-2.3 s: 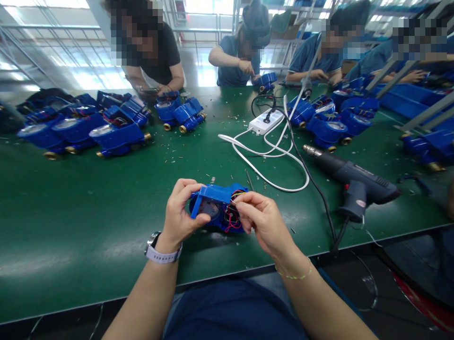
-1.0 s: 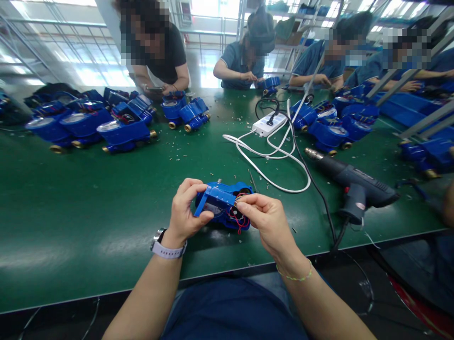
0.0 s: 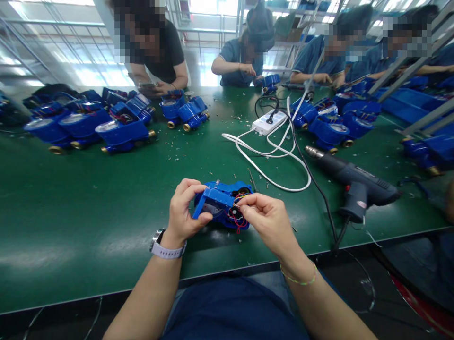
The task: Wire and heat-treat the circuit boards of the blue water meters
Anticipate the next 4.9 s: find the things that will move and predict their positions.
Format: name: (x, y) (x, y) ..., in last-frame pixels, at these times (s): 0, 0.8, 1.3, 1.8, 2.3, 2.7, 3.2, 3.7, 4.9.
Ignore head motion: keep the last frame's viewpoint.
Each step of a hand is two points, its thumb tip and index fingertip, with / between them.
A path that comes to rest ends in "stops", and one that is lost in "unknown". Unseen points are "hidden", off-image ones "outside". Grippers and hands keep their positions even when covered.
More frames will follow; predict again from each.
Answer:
left hand: (212, 217)/(209, 193) (209, 210)/(211, 195) (204, 202)/(211, 198) (204, 201)/(210, 198) (202, 200)/(209, 199) (206, 202)/(210, 197) (202, 200)/(208, 198) (199, 199)/(207, 197) (203, 240)/(206, 224)
right hand: (239, 207)/(235, 210) (241, 198)/(232, 199) (239, 194)/(233, 195) (237, 194)/(231, 195) (234, 192)/(228, 194) (237, 198)/(234, 205) (248, 201)/(242, 205) (246, 200)/(241, 204) (237, 230)/(229, 234)

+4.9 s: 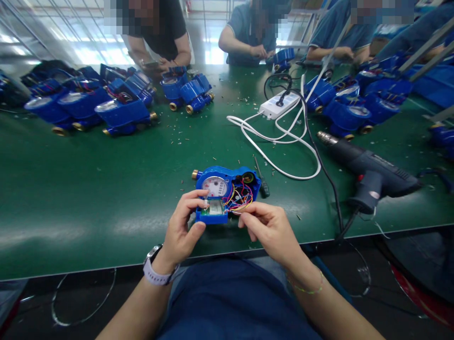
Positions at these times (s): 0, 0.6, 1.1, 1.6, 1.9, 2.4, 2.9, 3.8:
left hand: (205, 223)/(207, 208) (213, 216)/(210, 204) (213, 214)/(212, 202) (214, 193)/(222, 186) (220, 187)/(235, 187) (213, 189)/(225, 192) (223, 191)/(227, 193) (226, 199)/(230, 200)
right hand: (240, 214)/(231, 218) (241, 212)/(235, 213) (240, 211)/(240, 215) (248, 206)/(249, 205) (254, 197)/(246, 192) (226, 211)/(220, 210) (246, 194)/(240, 192) (239, 201)/(234, 205)

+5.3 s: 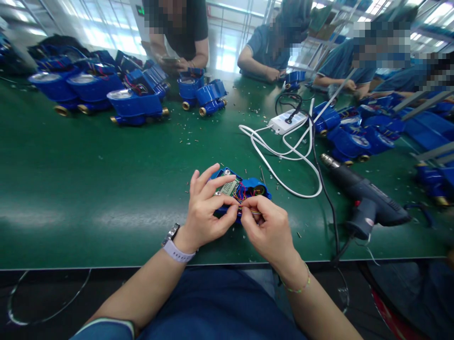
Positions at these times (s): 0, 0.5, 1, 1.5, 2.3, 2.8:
right hand: (246, 208)/(241, 213) (242, 207)/(236, 208) (252, 203)/(246, 202) (247, 204)/(244, 211) (248, 205)/(244, 213) (256, 205)/(253, 212)

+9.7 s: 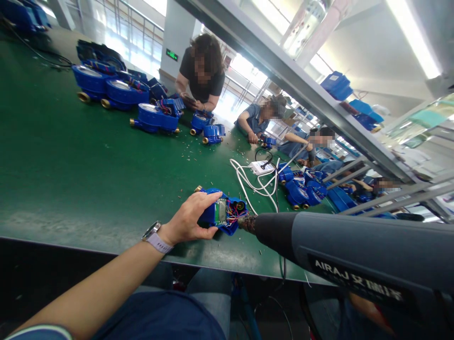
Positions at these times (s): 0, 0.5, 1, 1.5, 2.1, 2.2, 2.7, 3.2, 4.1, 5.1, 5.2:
dark gray heat gun: hidden hidden (376, 276) (319, 247) (307, 231) stops
left hand: (217, 225)/(221, 196) (216, 224)/(221, 195) (211, 220)/(224, 204) (218, 220)/(222, 202) (223, 226)/(223, 208) (223, 227)/(224, 208) (223, 225)/(222, 208) (224, 228)/(220, 212) (202, 236)/(201, 230) (224, 223)/(222, 225) (225, 222)/(223, 225)

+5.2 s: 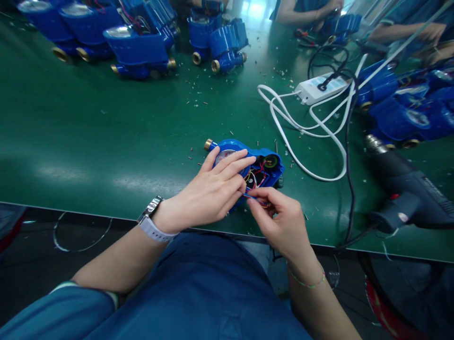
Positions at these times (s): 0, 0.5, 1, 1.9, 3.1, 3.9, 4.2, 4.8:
left hand: (243, 190)/(242, 192) (243, 192)/(247, 196) (249, 188)/(248, 192) (243, 190)/(246, 197) (253, 199)/(250, 195) (249, 197)/(245, 198) (246, 200)/(249, 199) (247, 197)/(243, 196)
right hand: (251, 199)/(247, 197) (254, 191)/(254, 200) (257, 186)/(256, 194) (254, 186)/(255, 195) (256, 181)/(257, 189) (252, 194)/(247, 198) (254, 193)/(248, 194) (257, 188)/(254, 191)

